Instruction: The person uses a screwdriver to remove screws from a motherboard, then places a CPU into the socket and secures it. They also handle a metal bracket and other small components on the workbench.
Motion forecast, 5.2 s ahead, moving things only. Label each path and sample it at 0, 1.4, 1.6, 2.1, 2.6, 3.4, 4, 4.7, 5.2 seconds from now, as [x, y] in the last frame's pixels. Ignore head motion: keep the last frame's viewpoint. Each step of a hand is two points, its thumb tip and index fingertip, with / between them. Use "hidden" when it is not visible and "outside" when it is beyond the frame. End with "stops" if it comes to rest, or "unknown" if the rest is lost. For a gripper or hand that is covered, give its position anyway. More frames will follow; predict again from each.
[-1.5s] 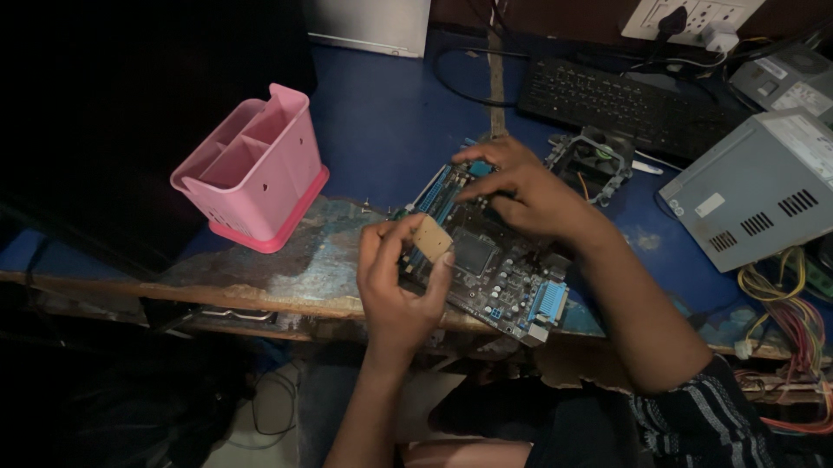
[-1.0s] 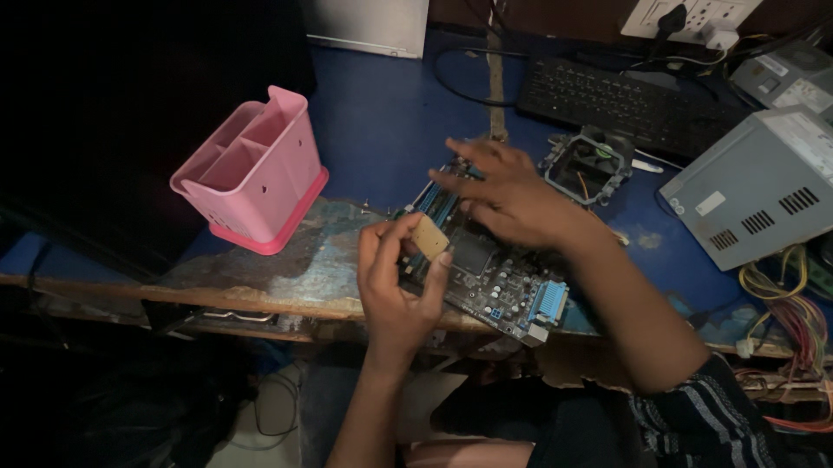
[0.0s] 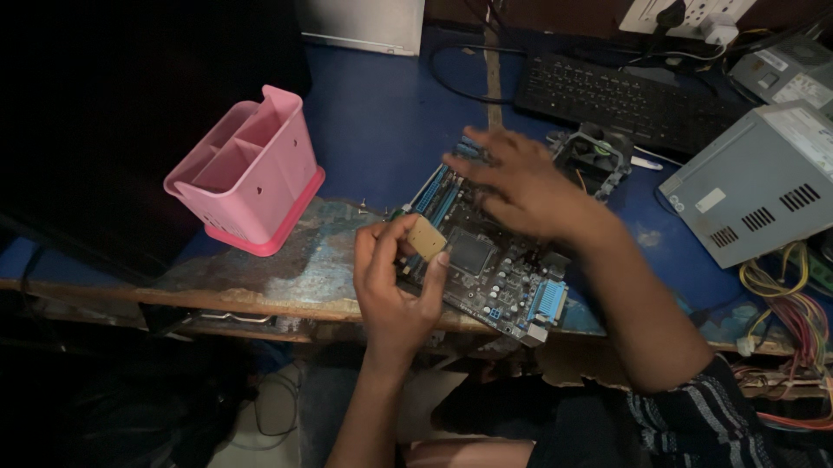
square CPU chip with silver top and gold underside: [427, 238] [425, 239] [427, 239] [425, 241] [426, 240] [427, 240] [428, 241] [425, 259] [427, 257]
left hand: [441, 258]/[418, 218] [440, 258]/[417, 219] [440, 258]/[415, 218] [441, 258]/[416, 219] [440, 259]/[415, 221] [441, 260]/[416, 221] [442, 260]/[415, 219] [440, 278]/[409, 234] [444, 275]/[411, 237]
right hand: [485, 203]/[448, 161] [476, 226]/[463, 209] [495, 243]/[477, 226] [459, 219]/[453, 203] [493, 243]/[467, 171] [485, 239]/[470, 157] [479, 249]/[465, 160] [513, 174]/[521, 111] [496, 179]/[496, 137]

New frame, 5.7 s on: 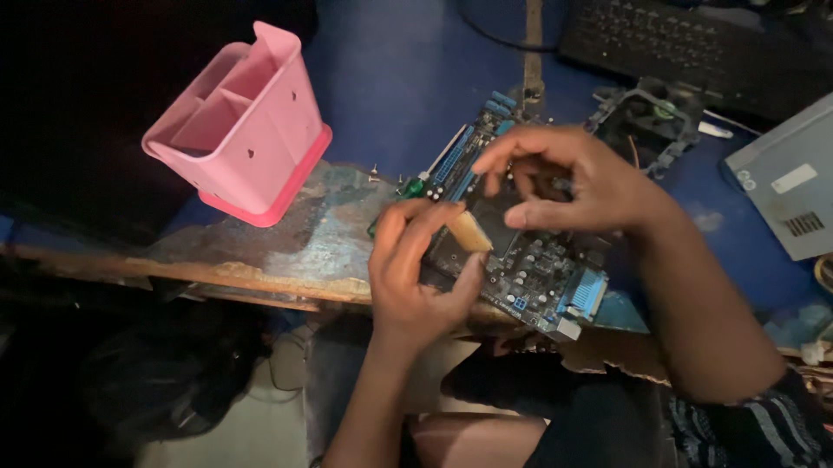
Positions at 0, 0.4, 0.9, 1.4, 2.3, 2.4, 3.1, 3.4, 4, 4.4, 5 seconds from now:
square CPU chip with silver top and gold underside: [470, 233] [469, 231] [473, 226] [476, 220] [482, 219] [485, 219] [505, 237] [502, 232] stops
left hand: [477, 254]/[454, 206] [478, 255]/[452, 206] [483, 249]/[452, 207] [486, 244]/[455, 205] [489, 245]/[462, 200] [491, 246]/[463, 200] [438, 227]/[433, 196] [439, 226]/[436, 200] [442, 227]/[440, 203] [442, 228]/[443, 205] [443, 229]/[445, 209]
right hand: [510, 222]/[481, 174] [502, 254]/[470, 188] [500, 248]/[474, 192] [501, 240]/[470, 183] [500, 244]/[464, 188] [505, 239]/[462, 185] [534, 258]/[468, 211] [527, 252]/[463, 211] [517, 244]/[466, 212] stops

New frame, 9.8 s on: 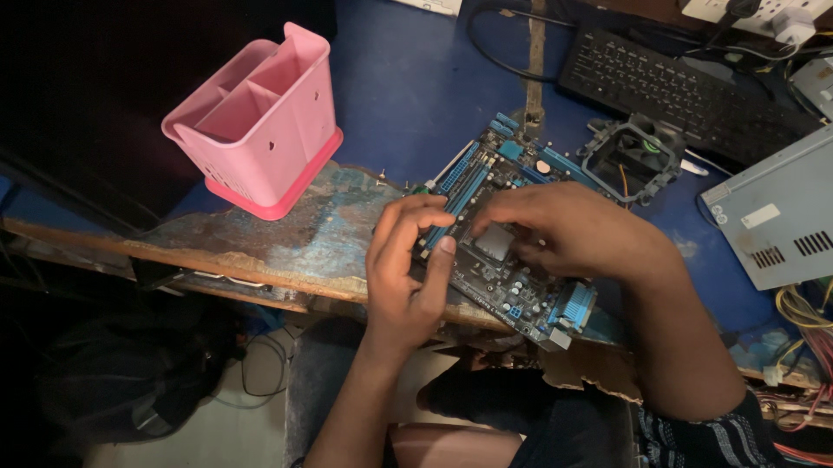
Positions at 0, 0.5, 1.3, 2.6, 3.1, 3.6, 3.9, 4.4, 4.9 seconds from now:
left hand: [446, 239]/[446, 220] [447, 240]/[448, 220] [447, 239]/[449, 220] [468, 279]/[460, 289] [471, 289]/[454, 298] [469, 297]/[456, 290] [422, 298]/[445, 287] [419, 297]/[445, 291] [425, 294]/[448, 292]
right hand: [515, 256]/[476, 231] [518, 258]/[474, 230] [514, 259]/[472, 232] [511, 176]/[506, 170] [509, 179]/[497, 178] [511, 237]/[506, 214] [515, 270]/[481, 235] [514, 269]/[471, 233] [512, 261]/[474, 231]

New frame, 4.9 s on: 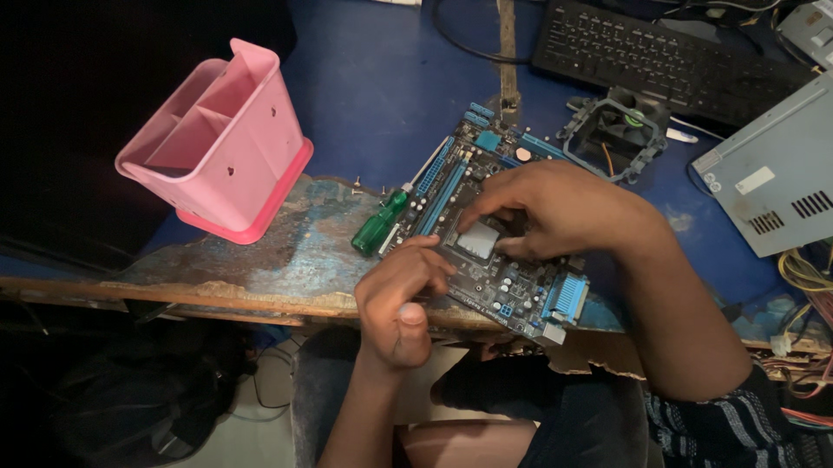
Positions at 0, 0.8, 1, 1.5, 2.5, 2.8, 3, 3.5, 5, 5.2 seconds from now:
left hand: [408, 304]/[438, 293] [412, 300]/[438, 293] [413, 299]/[439, 292] [414, 297]/[439, 293] [418, 290]/[438, 294] [419, 293]/[441, 293] [419, 293]/[441, 293] [425, 287]/[440, 291] [434, 285]/[447, 286] [431, 283]/[447, 287]
right hand: [503, 252]/[461, 227] [505, 253]/[460, 228] [506, 253]/[457, 226] [506, 248]/[458, 228] [509, 252]/[458, 228] [509, 254]/[458, 227] [509, 255]/[457, 227] [509, 254]/[469, 226] [498, 258]/[496, 214] [493, 261]/[499, 218]

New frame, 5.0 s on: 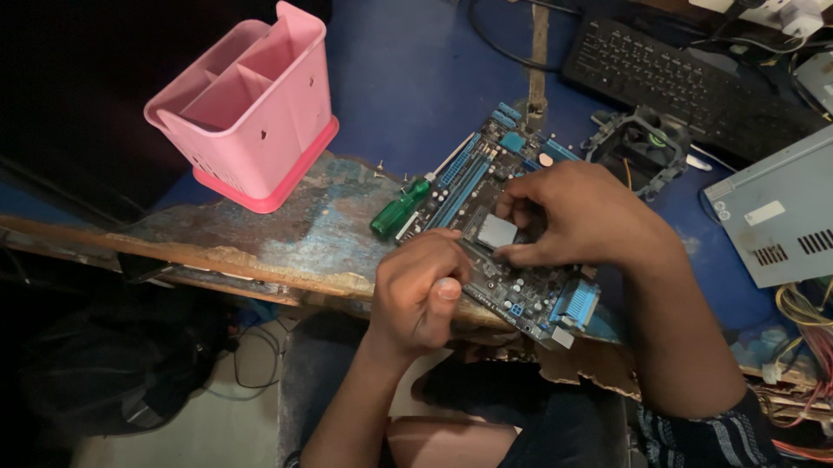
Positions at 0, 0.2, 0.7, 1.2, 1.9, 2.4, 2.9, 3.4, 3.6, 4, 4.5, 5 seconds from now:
right hand: [507, 260]/[509, 217] [501, 263]/[511, 221] [498, 264]/[507, 220] [493, 257]/[527, 224] [494, 255]/[546, 222] [512, 207]/[546, 193] [521, 164]/[515, 125] [512, 184]/[498, 136] [511, 198]/[494, 153] [506, 208]/[492, 163] [506, 205]/[495, 157] [514, 219]/[499, 186]

